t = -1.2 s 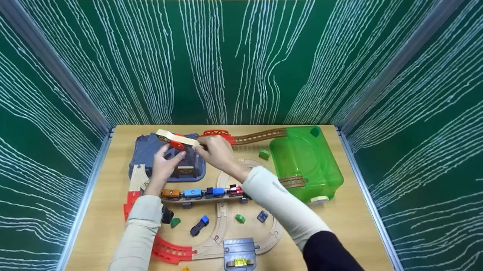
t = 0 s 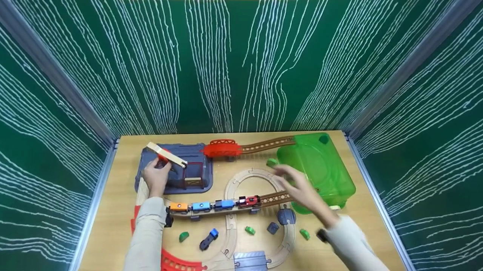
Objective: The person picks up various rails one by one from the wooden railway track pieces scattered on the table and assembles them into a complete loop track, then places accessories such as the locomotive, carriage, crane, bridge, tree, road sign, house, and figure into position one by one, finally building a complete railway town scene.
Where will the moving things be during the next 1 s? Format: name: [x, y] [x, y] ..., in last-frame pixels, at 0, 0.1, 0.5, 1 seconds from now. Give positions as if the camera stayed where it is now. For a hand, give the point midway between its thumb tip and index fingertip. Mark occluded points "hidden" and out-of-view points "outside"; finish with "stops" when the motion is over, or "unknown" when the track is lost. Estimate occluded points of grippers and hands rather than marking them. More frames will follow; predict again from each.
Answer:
right hand: [283, 172] [304, 179] [366, 216] [376, 235]

